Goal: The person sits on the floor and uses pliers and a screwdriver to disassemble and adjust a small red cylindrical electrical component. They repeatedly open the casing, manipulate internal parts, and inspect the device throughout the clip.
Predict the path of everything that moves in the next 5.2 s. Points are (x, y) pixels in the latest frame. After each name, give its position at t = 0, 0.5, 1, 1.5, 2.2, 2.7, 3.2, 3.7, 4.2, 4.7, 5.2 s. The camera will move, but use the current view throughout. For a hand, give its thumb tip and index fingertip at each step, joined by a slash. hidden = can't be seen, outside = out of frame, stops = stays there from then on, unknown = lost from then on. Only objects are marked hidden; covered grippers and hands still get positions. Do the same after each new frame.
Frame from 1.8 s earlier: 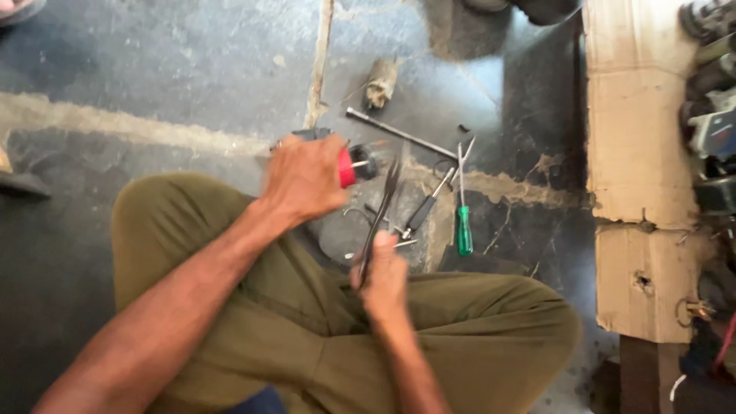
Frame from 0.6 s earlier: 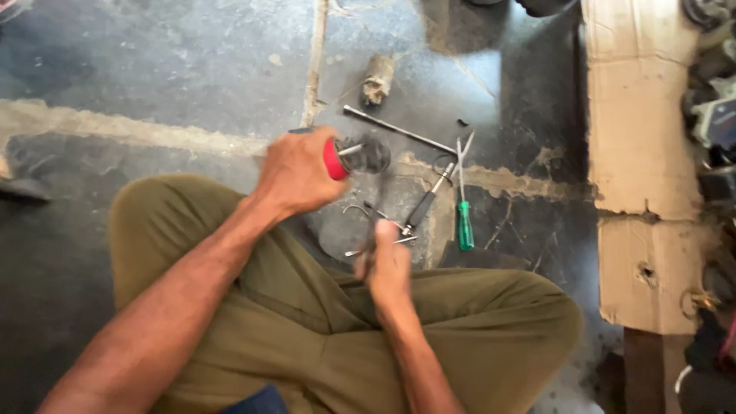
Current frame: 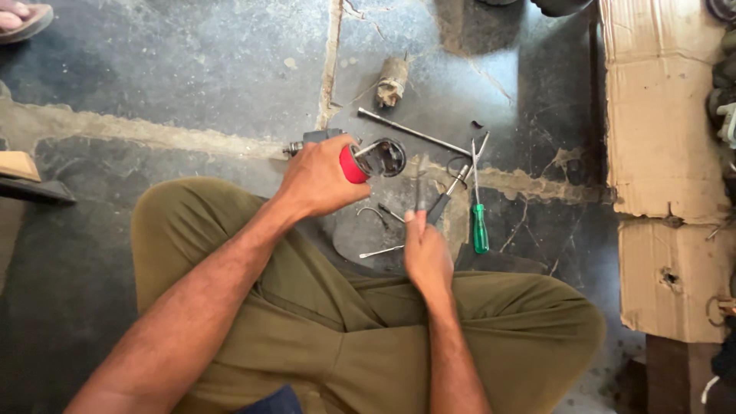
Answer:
red cylindrical solenoid with black cap: (354, 163) (373, 200) (376, 199) (374, 200) (357, 170) (354, 179) (343, 174) (383, 200) (377, 206) (377, 207) (369, 198)
pliers with one red handle: (419, 201) (405, 223) stops
left hand: (366, 186)/(353, 158) (383, 218)/(374, 191) (381, 222)/(381, 191) (384, 225)/(388, 192) (385, 184)/(362, 160) (380, 173)/(368, 155) (366, 164)/(351, 144) (391, 217)/(400, 181) (400, 191)/(411, 178) (402, 239)/(402, 195) (394, 224)/(391, 190)
right hand: (408, 212)/(410, 238) (402, 204)/(407, 178) (431, 191)/(415, 194) (437, 195)/(417, 201) (497, 199)/(419, 178) (486, 201)/(415, 181) (485, 200)/(424, 182) (449, 196)/(430, 183) (427, 208)/(435, 176) (436, 207)/(433, 186) (405, 212)/(410, 184)

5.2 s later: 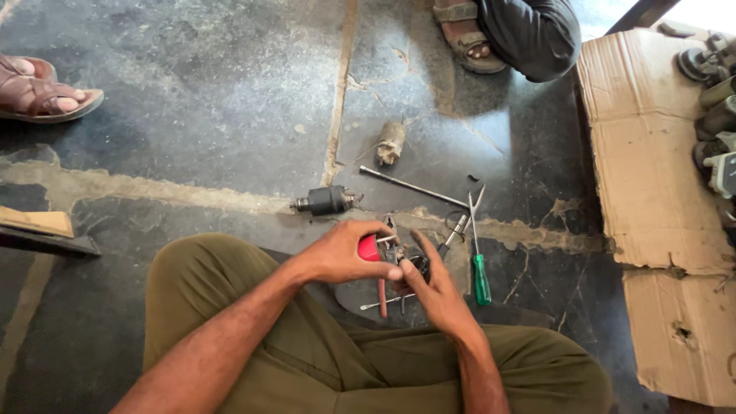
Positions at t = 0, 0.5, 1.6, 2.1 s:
red cylindrical solenoid with black cap: (371, 250) (368, 266) (386, 254) (391, 258)
left hand: (394, 275)/(392, 241) (397, 254)/(397, 251) (400, 277)/(391, 217) (402, 290)/(401, 246)
right hand: (406, 263)/(412, 235) (401, 265)/(419, 234) (444, 235)/(403, 269) (446, 244)/(424, 267)

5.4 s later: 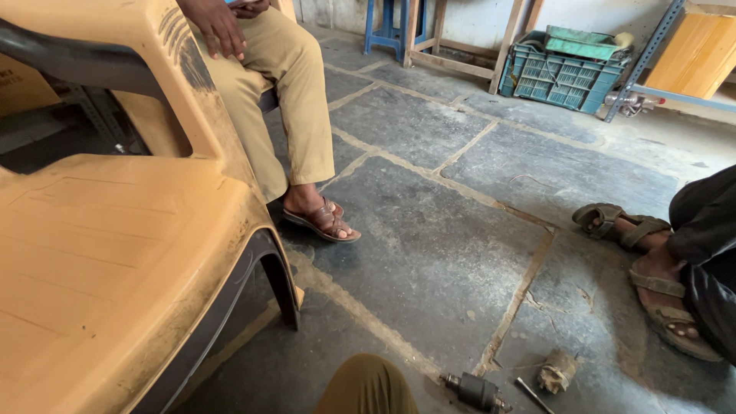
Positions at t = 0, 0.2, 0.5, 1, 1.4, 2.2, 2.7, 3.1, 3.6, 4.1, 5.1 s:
red cylindrical solenoid with black cap: hidden hidden (496, 390) (483, 407) (490, 410) outside outside (503, 407) outside outside outside

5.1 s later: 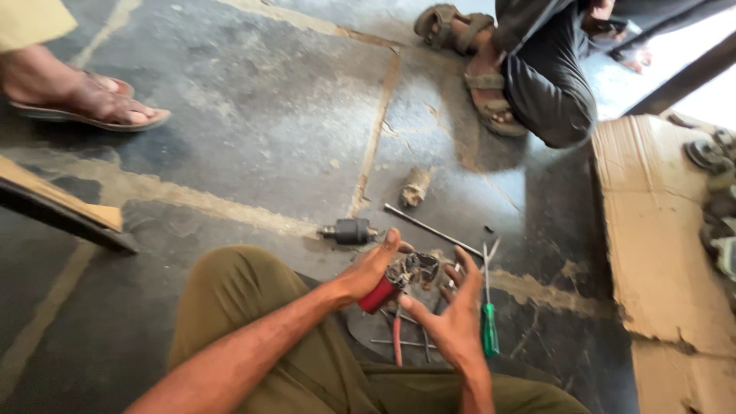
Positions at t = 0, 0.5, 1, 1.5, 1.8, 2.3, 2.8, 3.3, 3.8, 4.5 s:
red cylindrical solenoid with black cap: (381, 291) (379, 279) (393, 264) (382, 268) (373, 254) (378, 239) (384, 249) (400, 263) (393, 280) (383, 240)
pliers with one red handle: (404, 325) (404, 325) (404, 325) (404, 325) (414, 305) (448, 260) (418, 276) (400, 290) (402, 309) (421, 301)
left hand: (391, 233)/(411, 252) (383, 224)/(407, 252) (414, 262)/(409, 252) (403, 248)/(395, 244) (384, 232)/(390, 239) (381, 249)/(384, 220) (368, 247)/(395, 226) (388, 255)/(401, 248) (377, 276)/(393, 264) (394, 261)/(387, 231)
right hand: (397, 304)/(455, 250) (431, 305)/(476, 236) (433, 229)/(470, 211) (403, 296)/(422, 274) (393, 318)/(409, 300) (436, 306)/(438, 299) (440, 316)/(439, 298) (437, 329)/(445, 321) (439, 345)/(440, 325) (428, 311)/(424, 307)

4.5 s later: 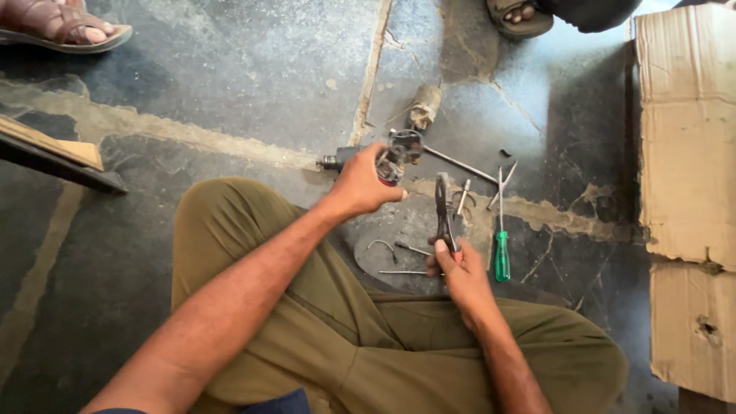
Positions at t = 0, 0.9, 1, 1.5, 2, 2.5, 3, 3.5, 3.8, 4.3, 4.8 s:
red cylindrical solenoid with black cap: (389, 170) (395, 222) (396, 225) (395, 212) (400, 210) (398, 212) (402, 214) (399, 210) (388, 207) (398, 210) (388, 199)
pliers with one red handle: hidden (535, 136) (522, 163) (490, 213) (557, 285) (597, 360) (598, 359) (610, 360) (470, 228) (469, 220) (517, 207)
left hand: (402, 191)/(393, 160) (415, 212)/(412, 195) (417, 223)/(410, 195) (407, 231)/(404, 191) (403, 234)/(415, 186) (400, 236)/(411, 177) (396, 240)/(400, 167) (394, 237)/(398, 162) (392, 235)/(392, 151) (396, 231)/(403, 139) (382, 217)/(389, 177)
right hand: (437, 241)/(433, 237) (453, 234)/(450, 226) (456, 236)/(466, 216) (438, 253)/(449, 240) (461, 270)/(453, 255) (502, 303)/(474, 286) (576, 335)/(514, 332) (588, 357)/(540, 320) (438, 276)/(428, 299) (457, 286)/(440, 283) (455, 270)/(437, 271)

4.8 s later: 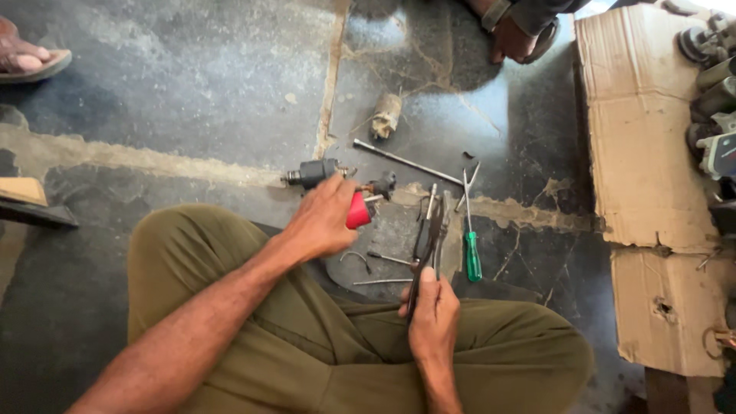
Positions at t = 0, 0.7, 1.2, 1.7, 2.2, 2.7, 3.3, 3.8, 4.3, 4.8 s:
red cylindrical solenoid with black cap: (358, 209) (349, 194) (347, 191) (367, 210) (374, 225) (350, 181) (353, 199) (351, 203) (351, 198) (356, 199)
pliers with one red handle: (429, 247) (420, 248) (413, 242) (487, 215) (455, 229) (418, 261) (385, 247) (393, 245) (383, 248) (390, 246)
left hand: (353, 227)/(357, 188) (342, 205)/(348, 173) (347, 198)/(350, 167) (366, 215)/(373, 189) (382, 244)/(387, 208) (371, 199)/(359, 164) (357, 194)/(369, 174) (350, 207)/(366, 178) (357, 205)/(362, 182) (357, 215)/(365, 185)
right hand: (429, 274)/(413, 276) (424, 282)/(444, 269) (415, 277)/(432, 261) (431, 232)/(451, 226) (440, 230)/(430, 240) (403, 267)/(396, 242) (386, 280)/(374, 257) (385, 276)/(389, 263) (375, 299)/(364, 276) (379, 281)/(386, 258)

